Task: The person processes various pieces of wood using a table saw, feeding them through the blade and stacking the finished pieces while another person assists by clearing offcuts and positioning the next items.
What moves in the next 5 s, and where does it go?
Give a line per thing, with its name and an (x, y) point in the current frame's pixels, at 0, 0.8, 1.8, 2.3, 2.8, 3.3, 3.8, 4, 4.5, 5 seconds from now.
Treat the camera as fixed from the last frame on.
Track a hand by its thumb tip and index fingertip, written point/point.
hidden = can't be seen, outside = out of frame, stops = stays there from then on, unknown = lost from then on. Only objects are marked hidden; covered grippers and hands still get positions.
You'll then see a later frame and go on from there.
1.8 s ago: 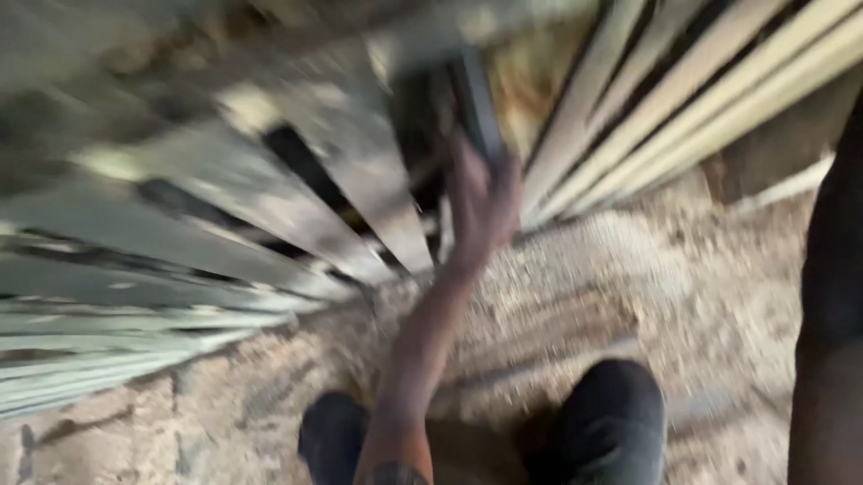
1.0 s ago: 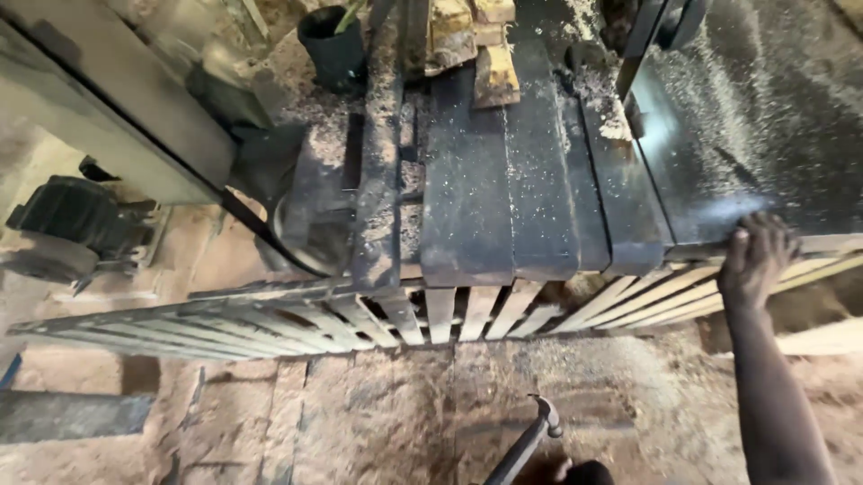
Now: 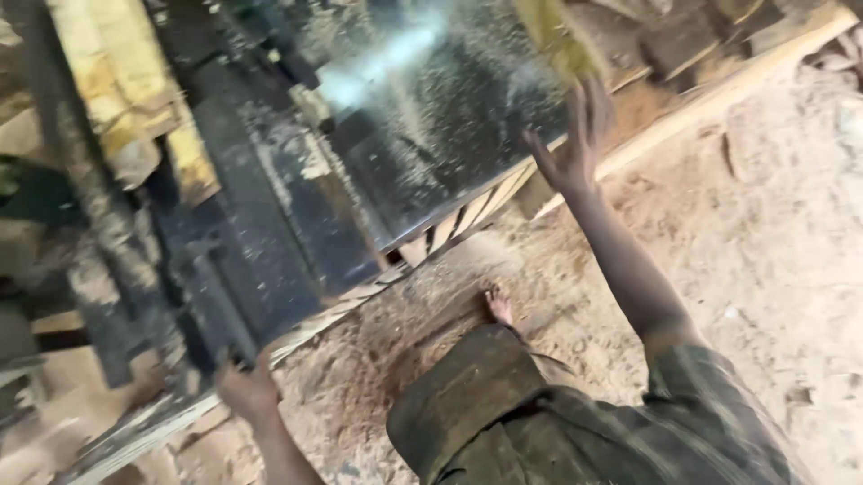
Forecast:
dark metal claw hammer: (220, 307) (175, 331) (175, 331) (175, 331) (175, 331) (175, 331) (175, 331) (175, 331) (207, 389) outside
tan wood slab: (550, 34) (431, 163) (344, 288) (323, 247) (301, 200) (288, 175) (283, 153) (279, 138) hidden hidden
left hand: (265, 351)/(232, 350) (442, 287)/(433, 267) (465, 450)/(429, 414) (433, 407)/(401, 373) (402, 330)/(352, 300) (371, 282)/(316, 246) (332, 209)/(277, 178) (266, 262)/(199, 263) (295, 401)/(281, 406) outside
right hand: (523, 135)/(571, 82) (449, 273)/(465, 238) (378, 385)/(381, 308) (345, 322)/(360, 271) (382, 322)/(361, 270) (358, 276)/(342, 223) (312, 196)/(315, 169) (339, 211)/(340, 189) (395, 323)/(397, 311) (379, 353)/(379, 346)

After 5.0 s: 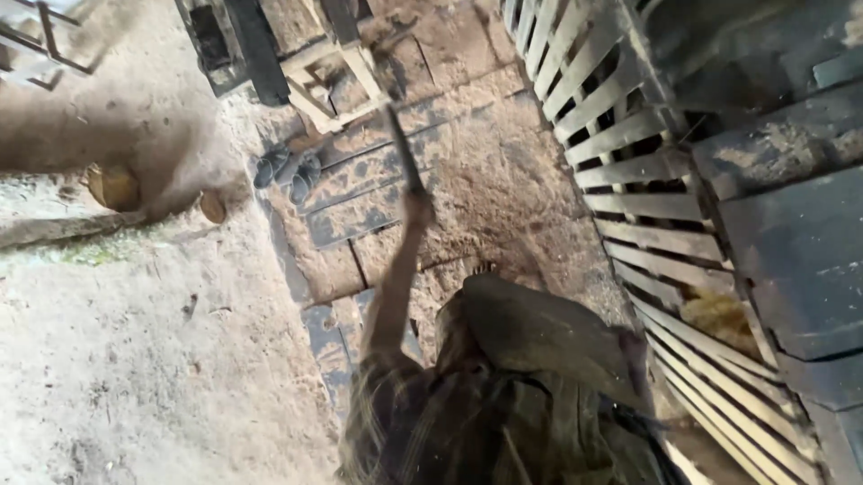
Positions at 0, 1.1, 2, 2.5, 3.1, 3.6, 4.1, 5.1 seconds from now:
yellow-barked wood slab: outside outside (762, 478) (661, 356) (730, 321) (818, 328) outside outside
left hand: (429, 189)/(422, 190) (581, 290)/(575, 278) (660, 447)/(664, 439) (542, 341)/(536, 378) (553, 368)/(596, 316) (665, 346)/(718, 315) (676, 343)/(744, 319) (793, 316)/(855, 294)
right hand: (598, 305)/(597, 302) outside (626, 431)/(686, 475) (600, 365)/(652, 384) (638, 309)/(715, 347) (777, 300)/(830, 346) (713, 340)/(731, 345) (760, 347)/(797, 351)

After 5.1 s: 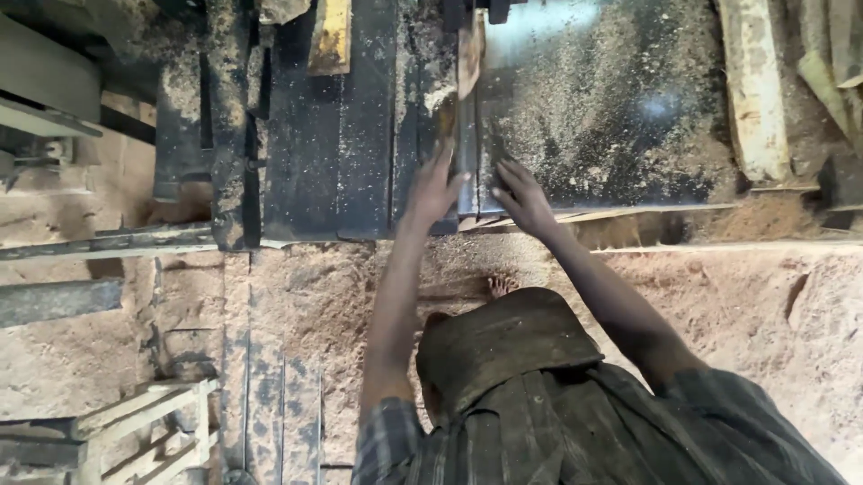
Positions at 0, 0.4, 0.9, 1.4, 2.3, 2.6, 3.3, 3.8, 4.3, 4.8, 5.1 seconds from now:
pale wood slab: (755, 88) (755, 88) hidden hidden (717, 142) (628, 286) outside (372, 287) (375, 121) (414, 143) (461, 141)
left hand: (464, 172)/(446, 133) (284, 194)/(293, 157) (295, 179)/(298, 170) (301, 189)/(304, 172) (488, 270)/(480, 252) (539, 301)/(538, 311) (487, 476)/(466, 418) (471, 432)/(451, 376) (474, 377)/(459, 323) (474, 331)/(444, 276) (472, 306)/(443, 253)
right hand: (495, 191)/(502, 162) (548, 253)/(561, 231) (543, 344)/(549, 355) (563, 309)/(576, 301) (619, 198)/(662, 158) (562, 329)/(581, 288) (446, 386)/(486, 321) (435, 332)/(477, 270) (436, 259)/(490, 220) (439, 224)/(489, 183) (439, 203)/(492, 165)

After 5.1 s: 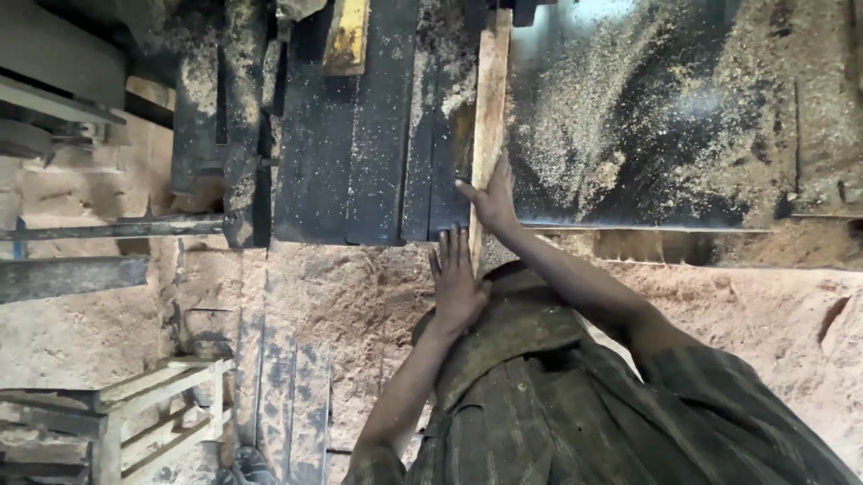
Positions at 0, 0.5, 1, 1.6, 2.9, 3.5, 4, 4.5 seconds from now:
pale wood slab: (489, 115) (478, 83) hidden hidden hidden hidden hidden hidden
pale wood strip with bulging end: hidden hidden outside (752, 76) (470, 147) (486, 76) (491, 73) (503, 36)
left hand: (486, 280)/(459, 230) (481, 168)/(455, 124) (512, 168)/(480, 125) (510, 169)/(488, 135) (487, 298)/(447, 264) (501, 183)/(458, 147) (491, 175)/(457, 145) (512, 124)/(464, 84)
right hand: (457, 182)/(508, 147) (486, 180)/(497, 151) (849, 96)/outside (716, 142)/(773, 127) (450, 223)/(488, 168) (469, 99)/(518, 65) (488, 172)/(496, 143) (553, 88)/(588, 29)

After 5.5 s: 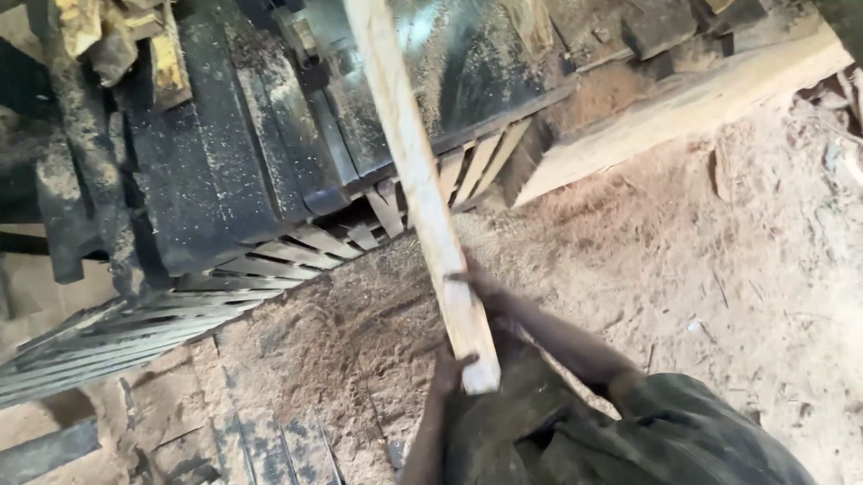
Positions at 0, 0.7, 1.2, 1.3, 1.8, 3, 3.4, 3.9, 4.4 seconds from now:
white-faced wood plank with thick end: (423, 189) (383, 226) (367, 201) (367, 194) (354, 158) (345, 72) hidden hidden hidden
rough brownish wood strip: (530, 24) (530, 24) (530, 24) (530, 24) (530, 24) outside (450, 80) (370, 202) (322, 165)
left hand: (475, 354)/(468, 332) (454, 409)/(435, 368) (421, 378)/(413, 334) (419, 370)/(409, 329) (425, 298)/(370, 253) (373, 147)/(332, 122) (465, 264)/(454, 231) (456, 379)/(438, 343) (409, 341)/(374, 299)
right hand: (450, 279)/(455, 245) (400, 334)/(410, 261) (364, 298)/(389, 230) (362, 285)/(386, 223) (416, 281)/(405, 218) (540, 35)/outside (452, 190)/(479, 153) (394, 340)/(412, 265) (355, 295)/(376, 224)

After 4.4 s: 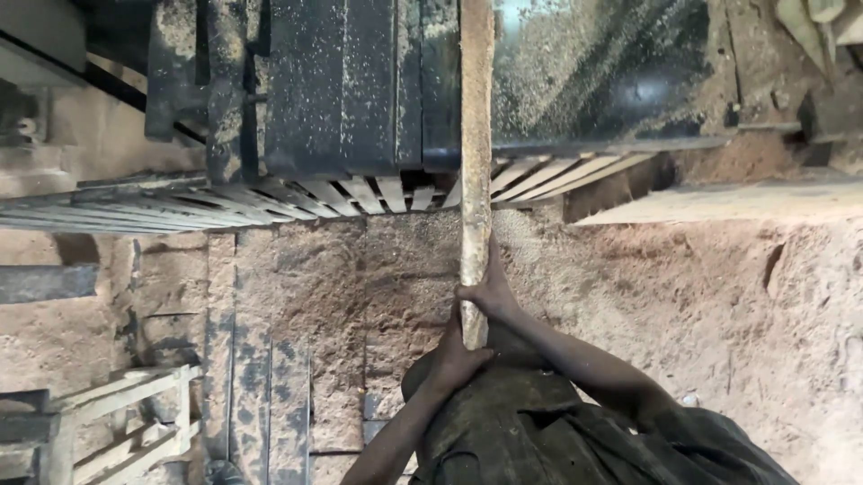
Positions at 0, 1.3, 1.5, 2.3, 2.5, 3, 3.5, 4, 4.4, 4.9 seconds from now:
rough brownish wood strip: (476, 162) (477, 45) (471, 30) (479, 35) (479, 24) outside hidden hidden hidden hidden
thin splintery wood strip: hidden hidden hidden outside outside (565, 130) (464, 188) (454, 163) (454, 126) (454, 66)
left hand: (493, 353)/(465, 300) (490, 191)/(455, 127) (487, 137)/(453, 73) (477, 127)/(436, 99) (480, 128)/(440, 98) (539, 290)/(534, 258) (490, 386)/(476, 350) (469, 360)/(450, 321) (470, 310)/(446, 271) (467, 199)/(440, 144)
right hand: (456, 294)/(493, 229) (458, 116)/(486, 71) (451, 81)/(487, 39) outside (716, 1)/outside (531, 274)/(542, 227) (453, 306)/(483, 238) (440, 270)/(470, 199) (443, 243)/(465, 184) (462, 179)/(469, 130)

